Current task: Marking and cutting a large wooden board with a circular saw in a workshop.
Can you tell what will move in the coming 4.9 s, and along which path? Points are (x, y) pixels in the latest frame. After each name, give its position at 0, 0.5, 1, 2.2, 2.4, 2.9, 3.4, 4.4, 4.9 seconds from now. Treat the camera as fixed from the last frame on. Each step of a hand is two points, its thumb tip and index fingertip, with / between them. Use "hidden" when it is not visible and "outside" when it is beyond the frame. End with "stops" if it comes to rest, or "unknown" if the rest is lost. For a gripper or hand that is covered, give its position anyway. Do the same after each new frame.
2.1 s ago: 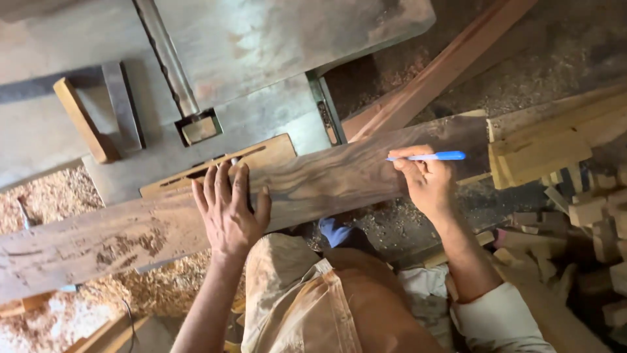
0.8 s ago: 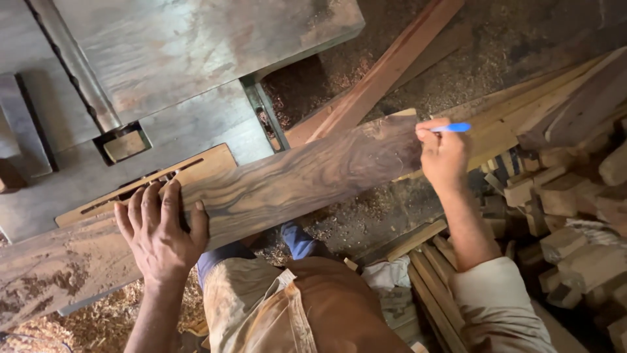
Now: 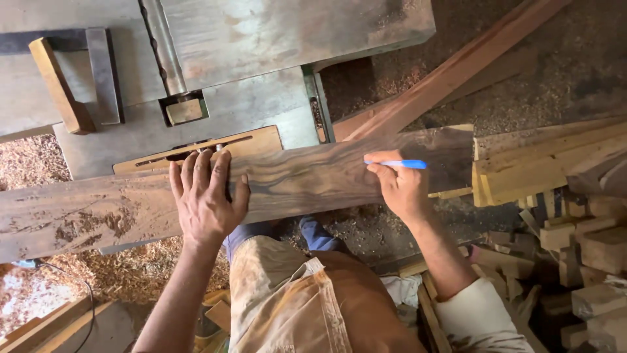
blue ballpoint pen: (398, 164) (491, 152) (490, 149) (156, 138) (42, 167) (109, 177) (284, 149) (271, 162) (275, 163)
long dark-grained wooden board: (211, 196) (211, 196) (211, 196) (211, 196) (211, 196) (211, 196) (252, 179) (275, 189) (278, 188)
small light wooden hand tool: (59, 86) (59, 86) (59, 86) (59, 86) (59, 86) outside (408, 154) (489, 120) (436, 134)
left hand: (241, 178)/(223, 150) (241, 175)/(224, 151) (242, 173)/(225, 152) (176, 133)/(209, 136) (51, 157)/(81, 168) (119, 170)/(126, 176) (279, 163)/(299, 135) (275, 174)/(288, 145) (278, 169)/(294, 142)
right hand: (372, 162)/(376, 158) (464, 146)/(462, 144) (463, 145)/(465, 145) (217, 173)/(211, 169) (84, 78)/(90, 56) (137, 85)/(148, 34) (393, 173)/(410, 171) (465, 138)/(478, 147) (417, 154)/(428, 165)

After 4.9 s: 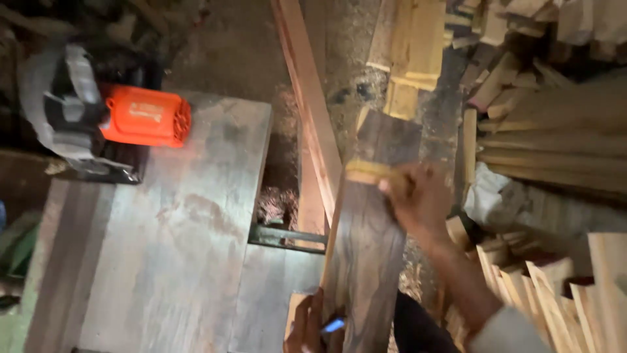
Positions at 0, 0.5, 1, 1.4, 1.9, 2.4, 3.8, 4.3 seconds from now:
blue ballpoint pen: (332, 327) (329, 327) (332, 345) outside (387, 294) (404, 163) (404, 190) (424, 215)
long dark-grained wooden board: (357, 329) (348, 338) (364, 352) outside outside outside outside outside
small light wooden hand tool: (377, 175) (397, 101) (328, 115) (203, 327) (240, 306) stops
left hand: (339, 324)/(318, 294) (331, 338)/(311, 307) (334, 346)/(316, 324) outside (392, 281)/(341, 269) outside outside outside
right hand: (382, 182)/(397, 176) (415, 108)/(419, 107) (339, 126)/(353, 111) (223, 325)/(221, 307) (406, 290)/(392, 282) (397, 192)/(390, 192) (390, 216)/(385, 214) (389, 222)/(390, 224)

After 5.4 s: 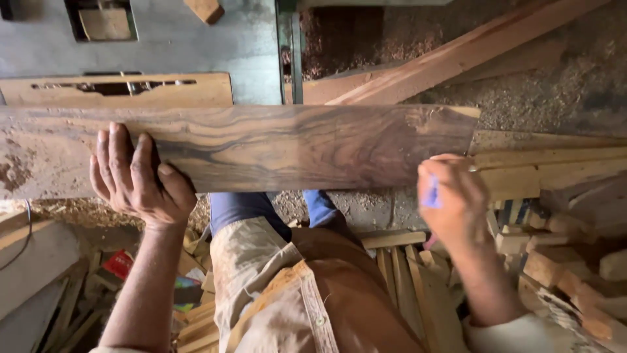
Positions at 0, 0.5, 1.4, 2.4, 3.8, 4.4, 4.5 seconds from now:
blue ballpoint pen: (432, 191) (534, 183) (508, 189) (371, 208) (434, 218) (440, 227) (398, 234)
right hand: (425, 165)/(430, 166) (484, 167)/(483, 162) (468, 169)/(470, 165) (355, 171)/(362, 168) (410, 181)/(411, 179) (407, 183)/(410, 183) (360, 186)/(361, 187)

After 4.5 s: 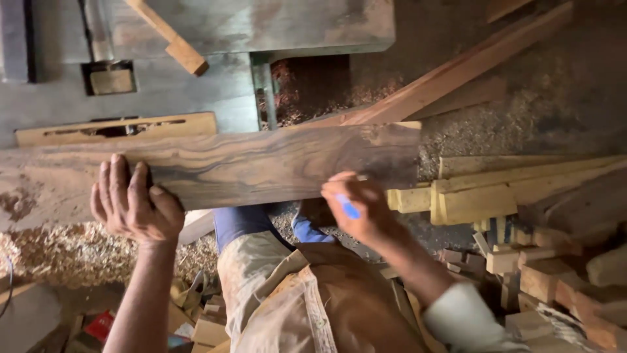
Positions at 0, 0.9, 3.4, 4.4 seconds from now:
blue ballpoint pen: (347, 206) (503, 155) outside outside
long dark-grained wooden board: (142, 178) (142, 189) (251, 158) (384, 198)
orange and grey circular saw: hidden outside outside (561, 172)
left hand: (153, 185)/(141, 163) (149, 180)/(137, 164) (317, 124)/(276, 175) (420, 139)/(391, 133)
right hand: (327, 192)/(327, 190) (471, 173)/(478, 172) outside (537, 124)/(526, 116)

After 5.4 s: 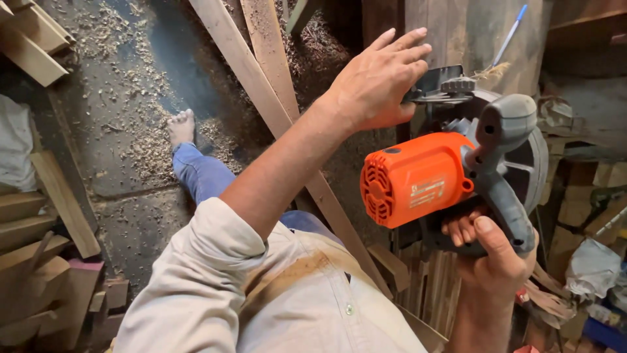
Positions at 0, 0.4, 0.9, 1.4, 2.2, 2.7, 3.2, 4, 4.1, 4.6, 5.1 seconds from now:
orange and grey circular saw: (460, 172) (461, 171) (458, 172) (463, 165) (464, 151) (465, 143) (463, 134) (462, 150) (464, 146) (462, 133) (465, 127)
left hand: (405, 102)/(419, 63) (405, 104)/(422, 63) (404, 107)/(417, 67) (405, 99)/(416, 61) (403, 86)/(419, 48) (403, 79)/(419, 40) (405, 72)/(418, 33) (402, 86)/(419, 47) (405, 82)/(420, 41) (404, 73)/(418, 31) (404, 61)/(417, 27)
right hand: (485, 222)/(476, 216) (490, 224)/(478, 219) (490, 225)/(476, 217) (490, 218)/(478, 209) (495, 206)/(481, 197) (499, 199)/(483, 190) (499, 188)/(484, 179) (492, 205)/(477, 196) (492, 202)/(476, 191) (497, 191)/(481, 179) (502, 190)/(484, 181)

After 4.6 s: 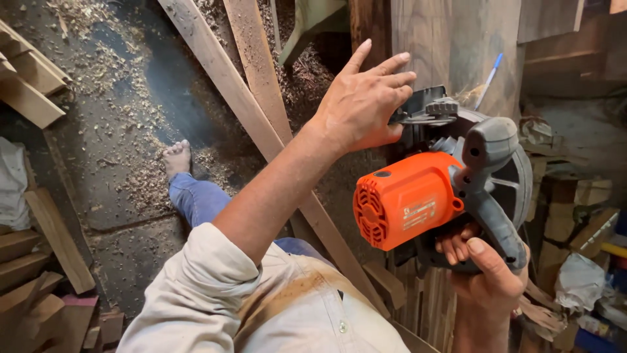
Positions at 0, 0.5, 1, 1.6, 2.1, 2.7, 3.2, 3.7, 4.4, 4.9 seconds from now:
orange and grey circular saw: (449, 190) (451, 183) (454, 171) (453, 166) (456, 161) (448, 212) (446, 219) (452, 202) (453, 176) (454, 165)
left hand: (393, 131)/(405, 94) (393, 120)/(403, 90) (394, 111)/(404, 80) (394, 104)/(406, 71) (399, 99)/(407, 64) (395, 152)/(406, 117) (395, 158)/(403, 128) (397, 140)/(406, 109) (395, 113)/(406, 82) (394, 105)/(407, 72)
right hand: (482, 246)/(467, 233) (487, 243)/(470, 232) (490, 231)/(474, 224) (489, 226)/(473, 213) (493, 218)/(476, 208) (476, 269)/(463, 256) (477, 280)/(463, 267) (480, 260)/(467, 247) (489, 236)/(473, 224) (490, 223)/(477, 216)

